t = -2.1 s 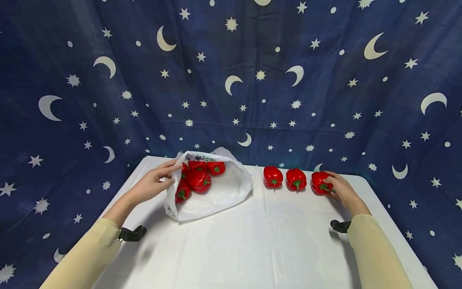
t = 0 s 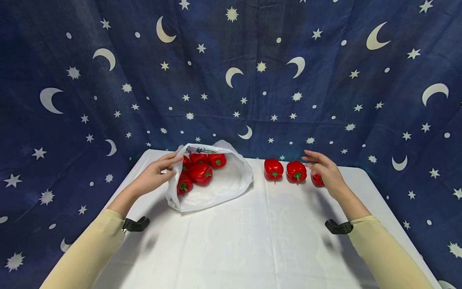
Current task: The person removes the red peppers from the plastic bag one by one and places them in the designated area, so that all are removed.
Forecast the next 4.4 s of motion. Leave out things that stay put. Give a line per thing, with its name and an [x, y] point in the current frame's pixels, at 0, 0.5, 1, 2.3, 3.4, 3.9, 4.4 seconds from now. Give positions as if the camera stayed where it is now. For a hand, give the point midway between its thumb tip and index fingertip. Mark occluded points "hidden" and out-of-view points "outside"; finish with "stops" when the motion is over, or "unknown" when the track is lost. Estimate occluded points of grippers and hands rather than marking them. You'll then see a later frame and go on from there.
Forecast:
red bell pepper: [201, 174] [201, 174] [201, 174] [200, 173] [205, 176] [208, 181] [209, 181]
right hand: [310, 158] [271, 172] [234, 185] [208, 170] [209, 172] [211, 177] [213, 170]

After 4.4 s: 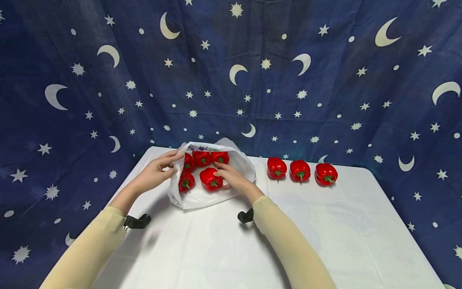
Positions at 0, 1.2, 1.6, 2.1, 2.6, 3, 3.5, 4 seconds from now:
red bell pepper: [212, 179] [212, 180] [212, 180] [213, 179] [220, 181] [233, 182] [252, 184] [283, 179]
right hand: [215, 168] [212, 173] [212, 174] [213, 173] [220, 175] [235, 176] [255, 178] [290, 172]

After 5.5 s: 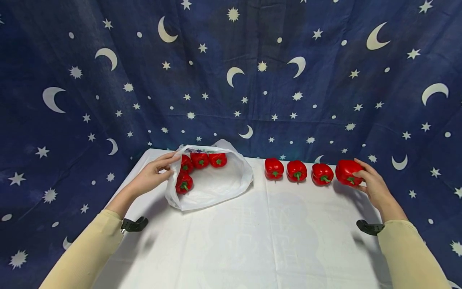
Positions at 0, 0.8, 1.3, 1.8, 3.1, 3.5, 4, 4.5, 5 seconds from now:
right hand: [355, 165] [361, 171] [361, 172] [361, 172] [344, 148] [308, 149] [260, 169] [229, 180] [207, 177]

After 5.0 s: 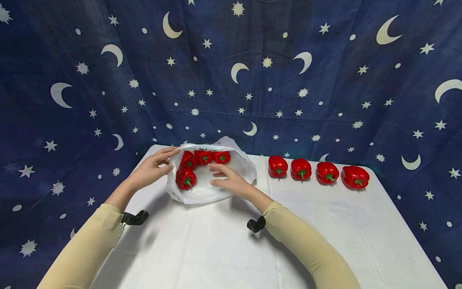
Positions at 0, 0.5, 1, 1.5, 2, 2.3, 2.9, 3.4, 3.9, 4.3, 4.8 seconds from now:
red bell pepper: [186, 179] [186, 179] [186, 179] [185, 178] [188, 179] [199, 179] [215, 181] stops
right hand: [210, 174] [196, 172] [189, 168] [186, 170] [189, 171] [200, 172] [218, 175] stops

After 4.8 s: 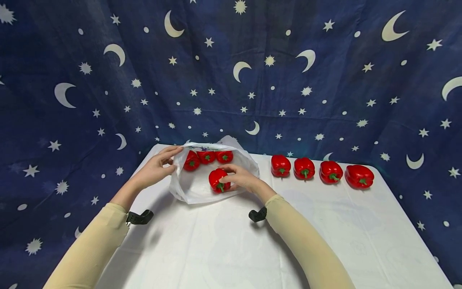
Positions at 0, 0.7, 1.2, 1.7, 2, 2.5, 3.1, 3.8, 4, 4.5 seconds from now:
red bell pepper: [219, 181] [236, 186] [259, 188] [275, 193] [280, 195] stops
right hand: [219, 175] [237, 180] [261, 182] [279, 187] [284, 188] [283, 188] [283, 188] [294, 180] [293, 175] [258, 174]

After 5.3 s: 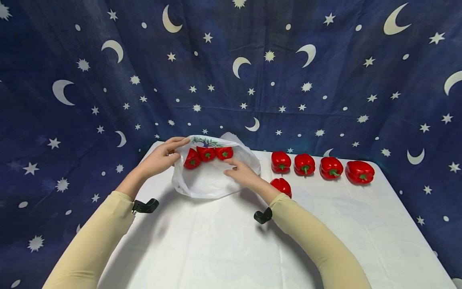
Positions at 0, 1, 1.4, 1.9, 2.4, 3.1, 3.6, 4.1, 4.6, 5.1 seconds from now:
red bell pepper: [224, 153] [224, 151] [224, 152] [223, 154] [226, 164] [221, 177] stops
right hand: [225, 166] [226, 149] [226, 146] [227, 150] [230, 157] [223, 171] stops

